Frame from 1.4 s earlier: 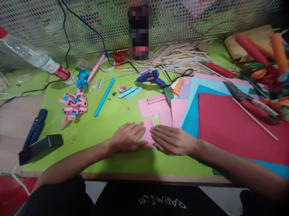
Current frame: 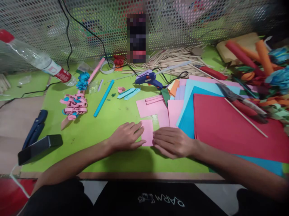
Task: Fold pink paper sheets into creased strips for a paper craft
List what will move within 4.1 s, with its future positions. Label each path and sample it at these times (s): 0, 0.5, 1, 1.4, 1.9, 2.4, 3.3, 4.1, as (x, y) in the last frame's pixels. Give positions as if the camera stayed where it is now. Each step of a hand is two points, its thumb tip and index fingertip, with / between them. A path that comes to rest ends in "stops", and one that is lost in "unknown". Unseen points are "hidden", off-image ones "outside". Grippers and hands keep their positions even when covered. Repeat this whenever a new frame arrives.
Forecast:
small pink paper sheet: (148, 133) (149, 138) (149, 124) (142, 114) (142, 106) (143, 113) (142, 112) (144, 108)
left hand: (145, 141)/(143, 129) (151, 133)/(153, 125) (146, 123)/(146, 123) (138, 111)/(139, 112) (129, 98)/(130, 97) (142, 112)/(142, 111) (140, 110)/(141, 109) (136, 105)/(138, 102)
right hand: (155, 144)/(153, 140) (154, 138)/(152, 137) (155, 123)/(155, 125) (146, 113)/(147, 115) (152, 105)/(152, 107) (148, 108)/(147, 109) (146, 110)/(145, 111) (150, 104)/(149, 102)

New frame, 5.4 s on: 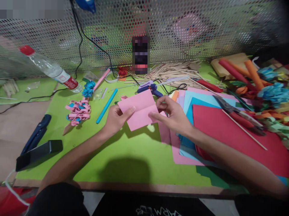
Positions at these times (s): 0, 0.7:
small pink paper sheet: (138, 110) (144, 111)
left hand: (135, 108)/(133, 112) (139, 112)/(132, 92)
right hand: (149, 115)/(157, 110) (150, 117)/(146, 108)

